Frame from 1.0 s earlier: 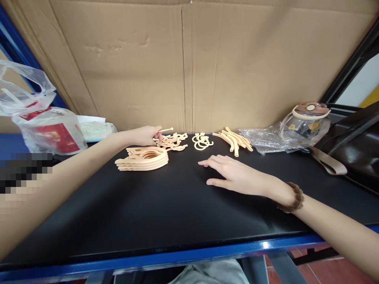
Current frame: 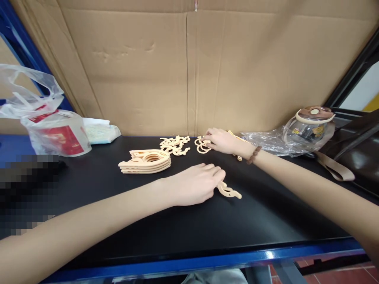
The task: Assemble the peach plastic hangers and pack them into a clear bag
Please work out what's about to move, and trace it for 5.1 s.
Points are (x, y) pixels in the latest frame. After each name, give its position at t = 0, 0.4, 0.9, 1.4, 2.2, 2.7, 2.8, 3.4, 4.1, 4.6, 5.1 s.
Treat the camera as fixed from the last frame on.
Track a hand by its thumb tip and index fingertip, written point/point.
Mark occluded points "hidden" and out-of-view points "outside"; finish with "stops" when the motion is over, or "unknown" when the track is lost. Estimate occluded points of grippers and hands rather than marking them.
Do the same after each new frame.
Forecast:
peach hanger hook: hidden (203, 144) (210, 170) (204, 173) stops
curved peach hanger arm: hidden hidden hidden hidden (209, 154) (212, 166) (212, 166) (211, 169) (210, 168) (210, 169) (213, 166)
curved peach hanger arm: hidden hidden hidden hidden (215, 153) (213, 161) (212, 161) (207, 165) (214, 160) (219, 152) (210, 163)
notched peach hanger end piece: (221, 185) (217, 186) (209, 186) stops
notched peach hanger end piece: (230, 192) (224, 194) (221, 196) stops
left hand: (212, 185)/(216, 188) (204, 187)/(212, 186) (206, 187)/(212, 184) (197, 174)/(203, 173) (193, 165)/(198, 152) (191, 168)/(196, 166) (192, 168)/(196, 168) (195, 168)/(195, 167) (193, 168)/(195, 169) (194, 169)/(196, 160) (199, 164)/(204, 160)
right hand: (206, 143)/(202, 142) (203, 140)/(203, 142) (208, 162)/(213, 169) (231, 149)/(240, 145) (222, 162)/(218, 153) (217, 164)/(217, 161) (216, 162)/(215, 162) (217, 170)/(213, 166) (220, 158)/(216, 160) (215, 155)/(222, 150) (218, 163)/(213, 162)

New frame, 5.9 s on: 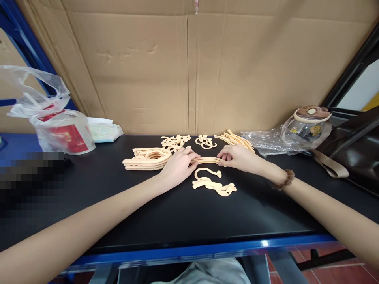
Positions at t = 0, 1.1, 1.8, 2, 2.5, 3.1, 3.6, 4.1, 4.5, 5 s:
peach hanger hook: (205, 169) (205, 169) (206, 168) (207, 165) (215, 143) (219, 143) (220, 142) (220, 144) (220, 142) (217, 144)
left hand: (197, 163)/(199, 159) (201, 164)/(199, 162) (191, 150)/(193, 156) (190, 151)/(197, 149) (198, 162)/(198, 164) (192, 146)/(192, 153) (188, 163)/(192, 166) (203, 169)/(208, 168) (206, 167)/(201, 169) (204, 175)/(207, 171)
right hand: (218, 163)/(218, 161) (223, 162)/(221, 161) (213, 172)/(213, 172) (221, 163)/(220, 166) (221, 151)/(222, 156) (223, 150)/(224, 154) (223, 149)/(223, 153) (219, 150)/(220, 152) (218, 151)/(220, 153) (218, 156)/(216, 151)

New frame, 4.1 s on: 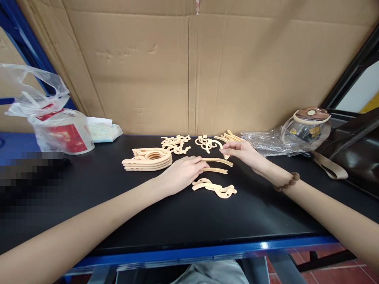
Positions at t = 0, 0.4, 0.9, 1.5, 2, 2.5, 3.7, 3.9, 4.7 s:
peach hanger hook: (220, 144) (220, 142) (218, 145) (214, 152) (218, 148) (201, 132) (200, 142) (203, 141) (205, 144)
curved peach hanger arm: (211, 170) (208, 165) (207, 169) (208, 173) (205, 168) (191, 158) (184, 175) (185, 175) (187, 175)
left hand: (203, 170)/(208, 168) (206, 167)/(200, 169) (203, 176)/(207, 171) (211, 176)/(208, 175) (210, 171)/(206, 173) (200, 155)/(204, 149) (203, 156)/(208, 157) (203, 157)/(210, 159) (207, 163)/(214, 160)
right hand: (219, 151)/(220, 152) (218, 151)/(220, 153) (218, 156)/(216, 152) (214, 162)/(214, 157) (209, 163)/(217, 159) (220, 160)/(220, 158) (214, 160)/(219, 158) (215, 156)/(217, 167) (213, 172)/(208, 168)

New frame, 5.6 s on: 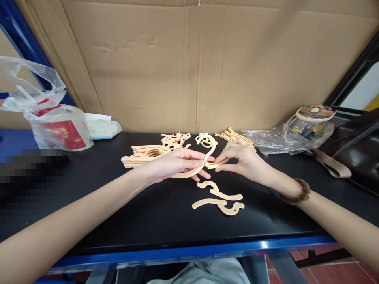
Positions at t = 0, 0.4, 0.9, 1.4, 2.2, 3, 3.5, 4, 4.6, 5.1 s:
peach hanger hook: (213, 144) (211, 143) (211, 131) (221, 152) (222, 150) (221, 150) (221, 151) (222, 148) (225, 146) (225, 145)
curved peach hanger arm: (188, 174) (190, 173) (206, 155) (208, 167) (209, 170) (202, 170) (208, 168) (204, 167) stops
curved peach hanger arm: (219, 163) (219, 163) (219, 153) (226, 164) (229, 163) hidden hidden hidden hidden hidden
notched peach hanger end piece: (217, 192) (217, 192) (217, 192) (217, 192) (216, 191) (178, 174) (187, 148) (188, 166) stops
left hand: (209, 163)/(217, 159) (208, 163)/(215, 161) (207, 159)/(211, 151) (206, 168)/(211, 169) (201, 184)/(204, 186) (202, 147)/(193, 157) (207, 168)/(181, 164) (206, 171)/(182, 174) (207, 173)/(181, 174) (208, 173)/(181, 176)
right hand: (215, 170)/(213, 166) (213, 170)/(213, 167) (216, 157)/(219, 160) (223, 165)/(237, 171) (221, 165)/(220, 162) (212, 170)/(211, 173) (214, 170)/(212, 172) stops

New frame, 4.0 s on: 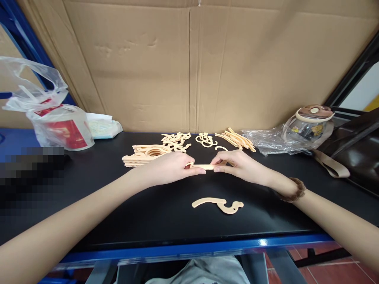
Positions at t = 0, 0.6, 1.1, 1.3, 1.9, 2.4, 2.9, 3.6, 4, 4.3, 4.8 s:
peach hanger hook: (222, 148) (225, 145) (225, 145) (225, 144) (221, 148) (221, 150) (223, 149) (218, 152) (214, 153) (208, 157) (207, 159)
curved peach hanger arm: (204, 166) (204, 165) (203, 167) (204, 168) (204, 166) (204, 164) (210, 160) (205, 172) (208, 172) (204, 173) (202, 169)
curved peach hanger arm: hidden hidden hidden hidden hidden hidden (245, 166) (236, 164) (231, 163) (227, 162) (218, 168)
notched peach hanger end piece: (188, 165) (187, 165) (189, 167) (189, 167) (188, 166) (188, 165) (188, 155) (201, 163) (201, 166) (200, 163) (198, 159)
left hand: (206, 170)/(182, 173) (207, 172)/(182, 173) (208, 172)/(181, 175) (207, 173)/(181, 178) (204, 169)/(195, 168) (189, 167)/(193, 163) (189, 155)/(193, 160) (195, 163)/(204, 161) (205, 176)/(207, 164) (192, 175)/(205, 174) (196, 165)/(203, 159)
right hand: (214, 169)/(212, 170) (215, 169)/(214, 170) (215, 170)/(214, 171) (215, 170)/(214, 171) (215, 168)/(210, 170) (215, 166)/(212, 167) (226, 163)/(222, 160) (221, 168)/(216, 150) (216, 168)/(211, 151) (217, 168)/(211, 151) (213, 175)/(207, 171)

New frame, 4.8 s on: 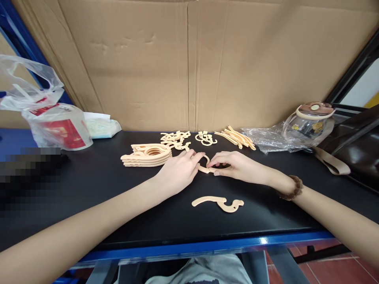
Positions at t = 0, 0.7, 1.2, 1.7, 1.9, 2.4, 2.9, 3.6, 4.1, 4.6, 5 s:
peach hanger hook: (207, 158) (204, 164) hidden hidden hidden (198, 163) (199, 161) (197, 159) (200, 159) (201, 161) (202, 162)
curved peach hanger arm: (201, 168) (193, 175) (188, 172) (182, 169) (180, 168) (181, 167) (180, 165) (174, 159) stops
curved peach hanger arm: (218, 166) (210, 179) (215, 181) (220, 183) (220, 183) (220, 184) (219, 180) (221, 176) (223, 183) stops
notched peach hanger end piece: (198, 158) (196, 152) (194, 157) (194, 158) (192, 160) (195, 156) (194, 151) (181, 144) (181, 146) stops
notched peach hanger end piece: (220, 202) (220, 202) (225, 196) (237, 192) (248, 188) (241, 176) (235, 166) (248, 181) (246, 190) (248, 190) (250, 190)
left hand: (196, 164)/(202, 158) (192, 166)/(196, 164) (217, 183)/(219, 181) (219, 184)/(210, 180) (221, 188)/(217, 181) (226, 186)/(222, 185) (231, 184)/(221, 183) (231, 180)/(220, 181) (231, 188)/(221, 187) stops
right hand: (213, 174)/(207, 170) (230, 186)/(228, 195) (241, 196)/(235, 201) (230, 170)/(246, 171) (236, 177)/(246, 177) (234, 174)/(234, 180) (234, 174)/(235, 177) (234, 180)/(244, 193) (234, 187)/(247, 203) stops

